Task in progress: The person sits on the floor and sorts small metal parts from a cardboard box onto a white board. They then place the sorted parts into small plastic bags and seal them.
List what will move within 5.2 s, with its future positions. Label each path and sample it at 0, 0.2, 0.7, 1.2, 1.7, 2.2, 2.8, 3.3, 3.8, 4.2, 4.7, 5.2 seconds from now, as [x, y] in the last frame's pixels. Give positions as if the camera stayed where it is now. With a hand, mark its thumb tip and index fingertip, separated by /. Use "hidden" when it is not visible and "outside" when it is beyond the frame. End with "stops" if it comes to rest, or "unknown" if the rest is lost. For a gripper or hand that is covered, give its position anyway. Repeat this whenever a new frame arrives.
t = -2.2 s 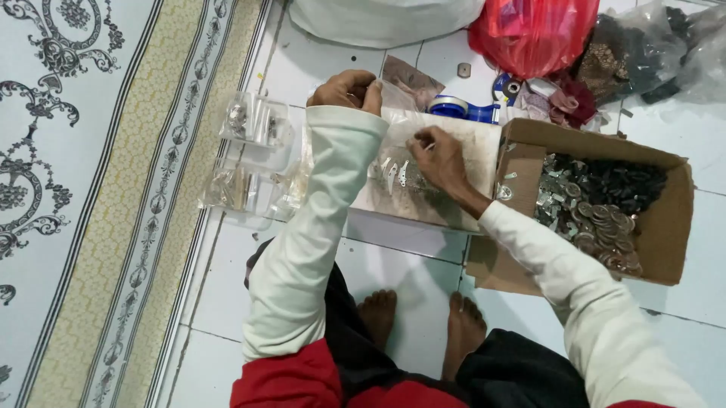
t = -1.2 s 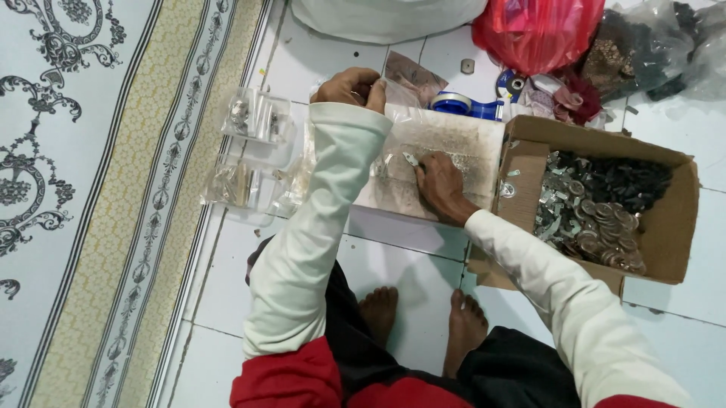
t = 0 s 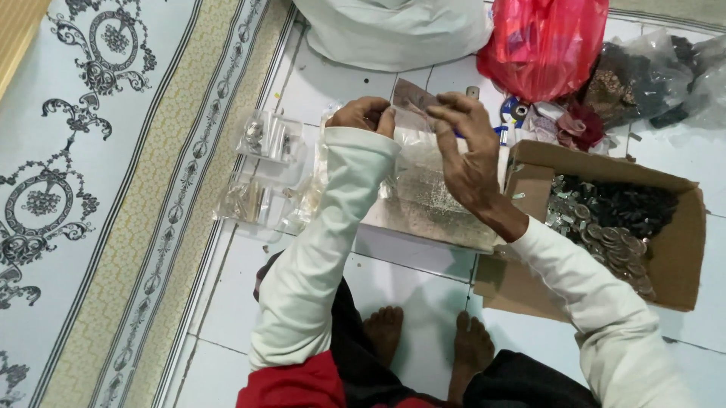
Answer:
clear plastic bag of metal parts: [413, 136] [404, 134] [403, 132] [402, 131] [411, 137] [411, 146] [426, 169] [433, 177] [438, 175] [438, 178] [457, 140] [439, 191]
bunch of small silver metal clips: [389, 186] [389, 186] [387, 183] [409, 172] [470, 101] hidden hidden hidden hidden hidden hidden hidden
left hand: [397, 113]/[394, 109] [385, 108]/[381, 102] [382, 103]/[378, 98] [381, 104]/[383, 99] [396, 106]/[396, 106] [392, 111]/[396, 111] [420, 159]/[409, 155] [417, 152]/[407, 161] [415, 156]/[409, 164] [416, 155]/[425, 154] [428, 114]/[440, 108] [397, 257]/[395, 254]
right hand: [442, 117]/[427, 110] [441, 132]/[442, 123] [372, 192]/[396, 178] [422, 191]/[413, 175] [484, 94]/[499, 74] [409, 164]/[415, 133] [440, 171]/[436, 169] [456, 176]/[459, 174] [463, 191]/[455, 177] [461, 177]/[468, 179] [478, 130]/[483, 115] [449, 225]/[445, 200]

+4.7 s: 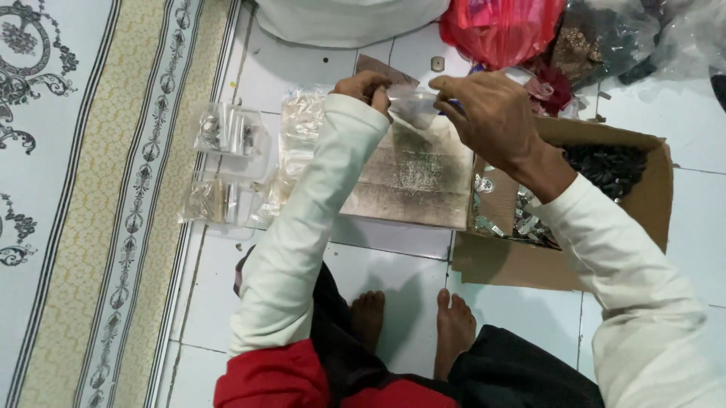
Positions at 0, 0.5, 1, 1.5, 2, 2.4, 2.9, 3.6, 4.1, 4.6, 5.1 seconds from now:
clear plastic bag of metal parts: [413, 116] [407, 169] [403, 178] [405, 172] [401, 175] [408, 173] [407, 176] [407, 165] [405, 165] [411, 161] [411, 158]
left hand: [381, 89]/[394, 82] [372, 241]/[371, 238] [368, 207]/[353, 208] [378, 219]/[365, 218] [363, 230]/[366, 231] [369, 218]/[377, 191] [387, 213]/[386, 210] [383, 196]/[373, 181] [385, 194]/[372, 186] [396, 200]/[395, 198] [395, 200]/[394, 196]
right hand: [431, 102]/[434, 86] [418, 204]/[412, 179] [413, 180]/[404, 156] [414, 236]/[410, 232] [409, 223]/[409, 218] [421, 222]/[420, 217] [418, 219]/[414, 209] [418, 196]/[423, 182] [420, 201]/[426, 187] [419, 201]/[418, 201] [412, 208]/[415, 199]

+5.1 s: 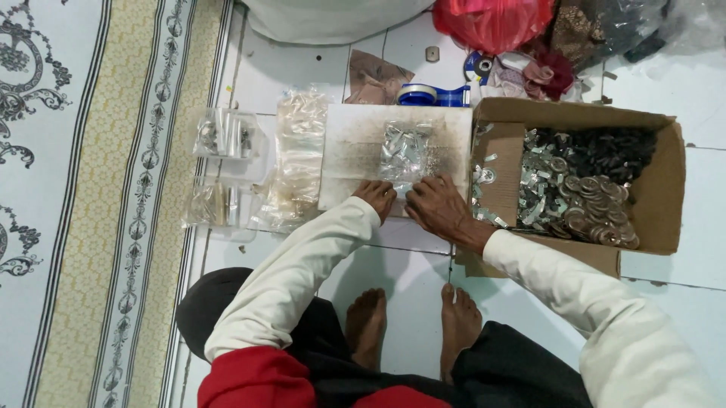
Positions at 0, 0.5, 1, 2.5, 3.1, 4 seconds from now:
left hand: [393, 199]/[392, 195] [389, 191]/[384, 189] [387, 189]/[376, 188] [385, 181]/[381, 173] [392, 189]/[387, 185] [387, 184]/[393, 172]
right hand: [407, 208]/[410, 198] [412, 191]/[418, 195] [416, 192]/[423, 193] [418, 180]/[420, 174] [410, 192]/[415, 185] [421, 182]/[412, 178]

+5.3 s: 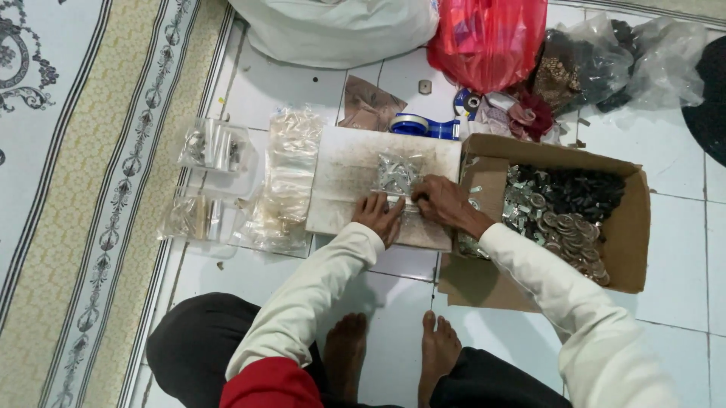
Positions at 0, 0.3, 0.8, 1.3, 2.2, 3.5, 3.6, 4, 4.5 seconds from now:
right hand: [417, 198]/[417, 193] [453, 127]/[450, 122] [445, 128]/[445, 127] [451, 126]/[457, 135] [452, 130]/[477, 117] [444, 111]/[442, 84] [417, 149]/[403, 120] [396, 188]/[388, 170] [393, 182]/[383, 167]

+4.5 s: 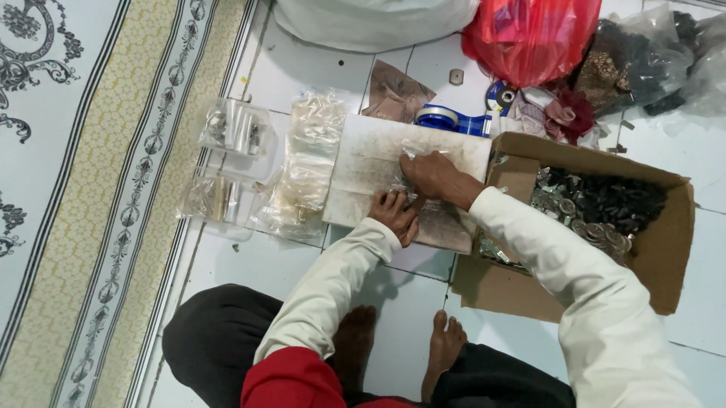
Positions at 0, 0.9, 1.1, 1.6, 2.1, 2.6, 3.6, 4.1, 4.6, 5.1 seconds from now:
clear plastic bag of metal parts: [413, 184] [420, 173] [423, 175] [433, 171] [426, 189] [435, 182] [307, 168] [241, 222] [237, 202] [215, 218]
left hand: [418, 218]/[420, 203] [417, 219]/[426, 199] [417, 216]/[427, 195] [417, 164]/[420, 148] [415, 183]/[404, 168] [434, 167]/[424, 149] [288, 173]/[282, 172] [218, 244]/[221, 241] [219, 216]/[211, 203] [246, 184]/[242, 191]
right hand: [416, 183]/[407, 166] [439, 160]/[441, 147] [452, 159]/[461, 151] [425, 196]/[438, 197] [434, 183]/[456, 177] [447, 172]/[446, 179] [319, 173]/[328, 165] [249, 229]/[258, 224] [232, 217]/[238, 214] [267, 226]/[268, 220]

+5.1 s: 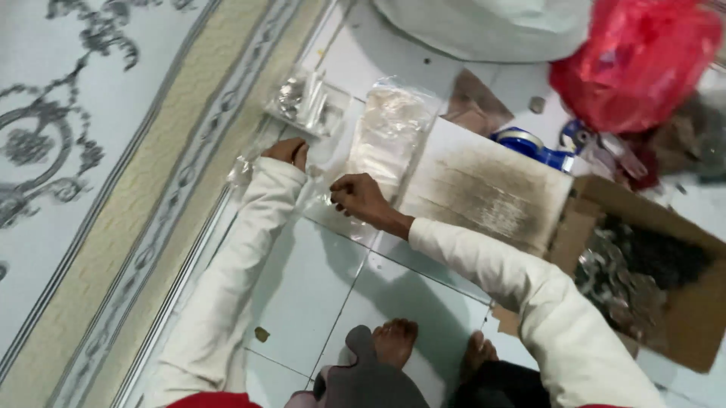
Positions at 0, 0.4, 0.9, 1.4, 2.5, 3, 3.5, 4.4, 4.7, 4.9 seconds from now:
round metal discs: hidden hidden hidden hidden [623, 292] [650, 333] [648, 334] [667, 339] [665, 298] [631, 234]
left hand: [305, 146]/[297, 152] [495, 151]/[488, 135] [567, 193]/[560, 189] [561, 262]/[561, 258] [518, 261]/[515, 255] [576, 320]/[584, 308] [572, 319]/[582, 312] [610, 328]/[610, 323] [596, 295]/[596, 291] [537, 208]/[539, 203]
right hand: [333, 194]/[331, 189] [486, 201]/[481, 192] [619, 269]/[621, 262] [638, 296]/[635, 305] [619, 297]/[623, 298] [657, 322]/[652, 335] [637, 341]/[641, 332] [661, 339]/[664, 345] [672, 295]/[680, 295] [636, 235]/[643, 225]

